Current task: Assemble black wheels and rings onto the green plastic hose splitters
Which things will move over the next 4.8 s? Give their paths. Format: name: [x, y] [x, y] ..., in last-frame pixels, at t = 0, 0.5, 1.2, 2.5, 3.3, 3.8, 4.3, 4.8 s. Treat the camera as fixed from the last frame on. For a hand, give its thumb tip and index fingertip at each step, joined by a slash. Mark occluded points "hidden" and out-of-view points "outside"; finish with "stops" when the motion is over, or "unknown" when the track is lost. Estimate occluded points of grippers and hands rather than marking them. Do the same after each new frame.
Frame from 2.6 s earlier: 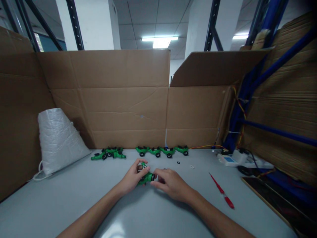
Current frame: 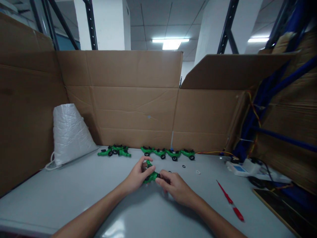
right hand: [156, 180]/[163, 187] [156, 178]/[164, 187] [157, 184]/[158, 180] [156, 186]/[157, 177] [155, 179]/[162, 188] [156, 184]/[159, 182] stops

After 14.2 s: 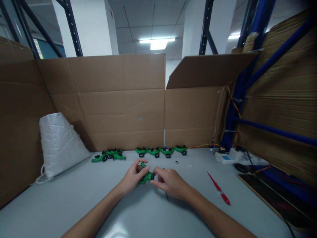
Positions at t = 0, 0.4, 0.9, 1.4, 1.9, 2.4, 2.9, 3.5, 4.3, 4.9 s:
left hand: [149, 169]/[147, 165] [149, 167]/[148, 165] [147, 165]/[145, 161] [147, 166]/[146, 162] [149, 166]/[147, 163] [147, 165]/[146, 163] [147, 165]/[146, 163] [144, 162]/[143, 161] stops
right hand: [152, 184]/[155, 181] [152, 177]/[157, 186] [152, 176]/[154, 167] [154, 174]/[154, 168] [153, 175]/[154, 166] [154, 168]/[155, 166] [154, 172]/[153, 171] [154, 178]/[151, 168] [153, 180]/[151, 173] [153, 180]/[151, 174]

